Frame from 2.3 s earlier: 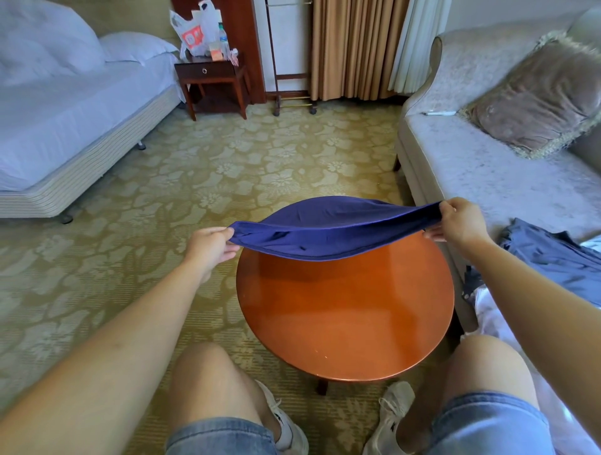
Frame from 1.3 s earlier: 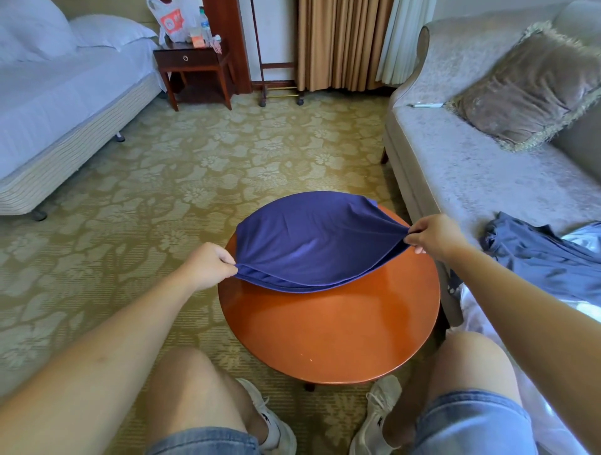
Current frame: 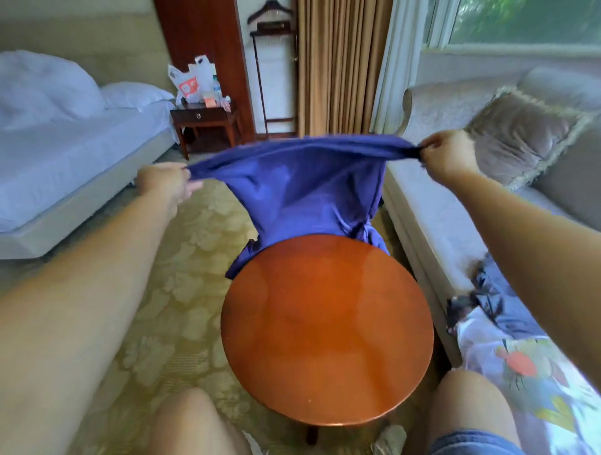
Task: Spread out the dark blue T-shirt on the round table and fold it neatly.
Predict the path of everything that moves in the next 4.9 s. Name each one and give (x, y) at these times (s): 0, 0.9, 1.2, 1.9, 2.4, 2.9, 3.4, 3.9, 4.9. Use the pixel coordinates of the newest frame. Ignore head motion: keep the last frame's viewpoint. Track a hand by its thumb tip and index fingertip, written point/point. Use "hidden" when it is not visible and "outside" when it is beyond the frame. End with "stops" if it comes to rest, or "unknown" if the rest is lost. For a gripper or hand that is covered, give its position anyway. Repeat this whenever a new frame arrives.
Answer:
dark blue T-shirt: (308, 190) (316, 253) (329, 314) (331, 348) (325, 328) (333, 338) (327, 337) (319, 341) (322, 341)
left hand: (185, 176)/(187, 167) (196, 230)/(198, 222) (185, 341)/(198, 330) (248, 392)/(232, 403) (298, 321)/(285, 301) (307, 353)/(284, 325) (292, 325)/(277, 306) (248, 293)/(233, 277) (235, 293)/(220, 281)
right hand: (434, 148)/(421, 144) (463, 201)/(453, 196) (504, 276)/(491, 278) (453, 360)/(450, 364) (358, 314)/(371, 297) (368, 346)/(384, 318) (348, 323)/(357, 304) (293, 297)/(305, 279) (294, 296)/(308, 277)

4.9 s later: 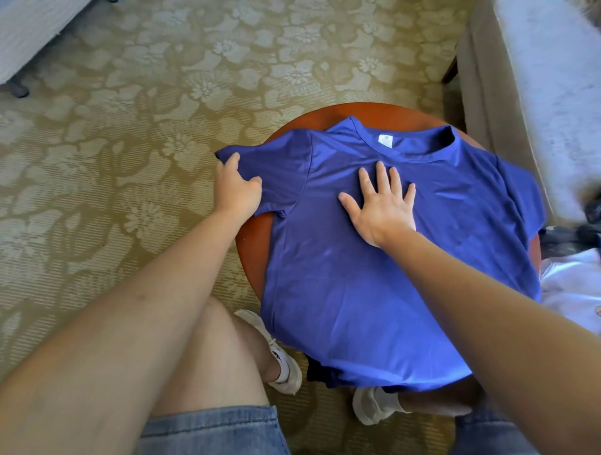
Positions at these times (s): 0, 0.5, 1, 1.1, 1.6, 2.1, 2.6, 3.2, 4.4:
dark blue T-shirt: (376, 263) (359, 256) (371, 255) (368, 255) (367, 258) (365, 233) (376, 222) (375, 211) (371, 227)
left hand: (255, 175)/(233, 153) (238, 177)/(211, 130) (337, 207)/(305, 149) (328, 212)/(294, 171) (317, 203)/(290, 169) (463, 234)/(451, 196) (505, 221)/(452, 206) (470, 199)/(463, 206) (459, 225)/(453, 193)
right hand: (344, 194)/(364, 169) (353, 201)/(375, 173) (381, 226)/(401, 195) (381, 227)/(402, 195) (474, 207)/(495, 191) (518, 195)/(521, 199) (514, 183)/(511, 190) (490, 205)/(489, 198) (545, 237)/(561, 212)

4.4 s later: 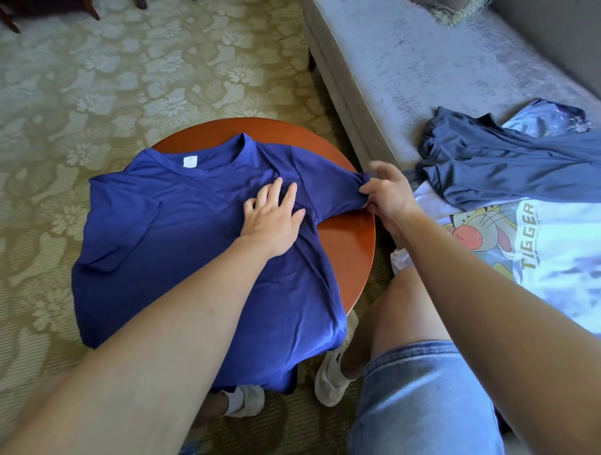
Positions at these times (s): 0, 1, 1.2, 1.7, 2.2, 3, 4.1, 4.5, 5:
dark blue T-shirt: (211, 244) (215, 247) (228, 242) (231, 243) (257, 263) (248, 260) (246, 254) (241, 253) (237, 281)
left hand: (300, 208)/(289, 181) (299, 210)/(276, 182) (312, 209)/(288, 180) (311, 206)/(289, 178) (200, 220)/(171, 197) (193, 227)/(160, 211) (176, 182)/(147, 166) (148, 257)/(103, 231) (136, 362)/(95, 324)
right hand: (364, 192)/(366, 168) (392, 178)/(387, 152) (401, 174)/(403, 146) (376, 180)/(367, 190) (326, 187)/(314, 163) (335, 185)/(331, 179) (269, 172)/(284, 145) (325, 209)/(348, 183) (372, 291)/(375, 267)

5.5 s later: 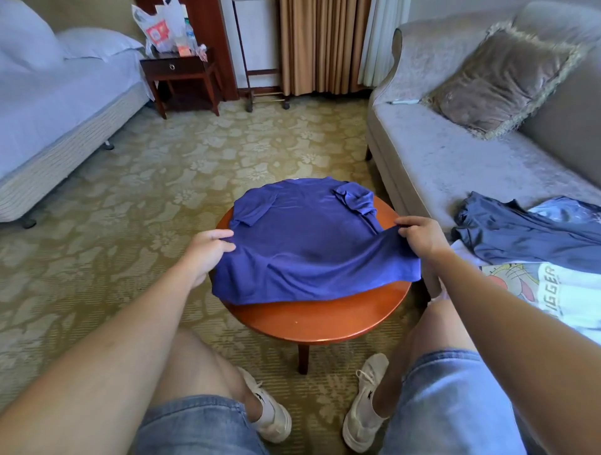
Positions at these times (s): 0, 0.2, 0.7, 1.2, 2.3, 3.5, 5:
dark blue T-shirt: (310, 244) (309, 231) (307, 233) (312, 248) (316, 265) (311, 239) (300, 229)
left hand: (234, 249)/(237, 233) (245, 268)/(228, 239) (231, 274)/(223, 273) (227, 260)/(225, 260) (231, 270)/(236, 265) (197, 192)/(194, 188) (264, 211)/(247, 199)
right hand: (402, 233)/(396, 221) (383, 252)/(394, 235) (395, 265)/(398, 266) (415, 261)/(412, 258) (401, 293)/(395, 290) (420, 181)/(415, 181) (330, 211)/(338, 201)

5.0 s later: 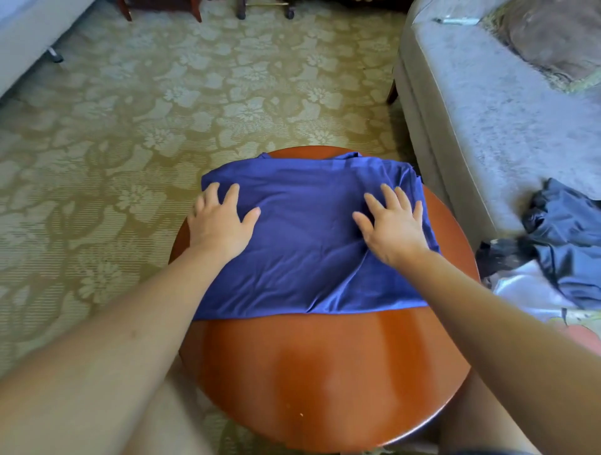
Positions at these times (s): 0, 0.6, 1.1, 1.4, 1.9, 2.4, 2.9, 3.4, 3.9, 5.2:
dark blue T-shirt: (310, 235) (321, 242) (321, 238) (318, 241) (315, 247) (333, 247) (350, 236) (342, 237) (352, 249) (332, 262)
left hand: (256, 205)/(231, 181) (246, 280)/(216, 250) (239, 259)/(202, 226) (232, 252)/(198, 221) (218, 273)/(220, 258) (277, 221)/(267, 178) (392, 283)/(384, 257) (379, 316)/(338, 262) (336, 319)/(316, 252) (319, 287)/(273, 244)
right hand: (357, 212)/(368, 192) (399, 287)/(414, 252) (369, 266)/(393, 234) (370, 267)/(385, 235) (377, 276)/(389, 246) (431, 270)/(416, 269) (429, 274)/(433, 254) (384, 279)/(392, 238) (459, 240)/(461, 226) (414, 267)/(444, 243)

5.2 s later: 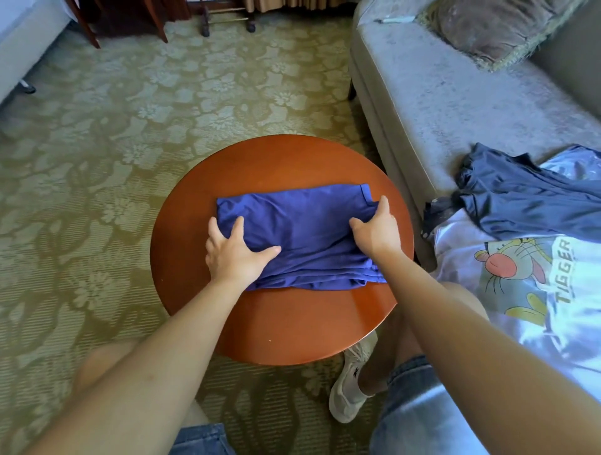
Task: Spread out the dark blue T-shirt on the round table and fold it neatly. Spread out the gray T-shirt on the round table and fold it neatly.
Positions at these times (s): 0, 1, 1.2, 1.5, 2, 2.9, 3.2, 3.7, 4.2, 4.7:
dark blue T-shirt: (300, 236) (297, 252) (302, 259) (344, 247) outside outside outside hidden hidden hidden
gray T-shirt: (528, 197) (528, 197) (528, 197) (528, 197) (528, 197) (528, 197) (528, 197) (528, 197) (597, 203) outside
left hand: (279, 245)/(238, 216) (222, 257)/(221, 246) (227, 258)/(218, 240) (265, 241)/(259, 215) outside outside (562, 295)/(554, 265) (446, 215)/(436, 197) (437, 208)/(432, 190) (574, 247)/(559, 192)
right hand: (356, 220)/(381, 199) (361, 228)/(364, 231) (376, 237)/(375, 235) (447, 239)/(448, 232) outside outside outside (509, 244)/(510, 240) (510, 211)/(505, 218) outside

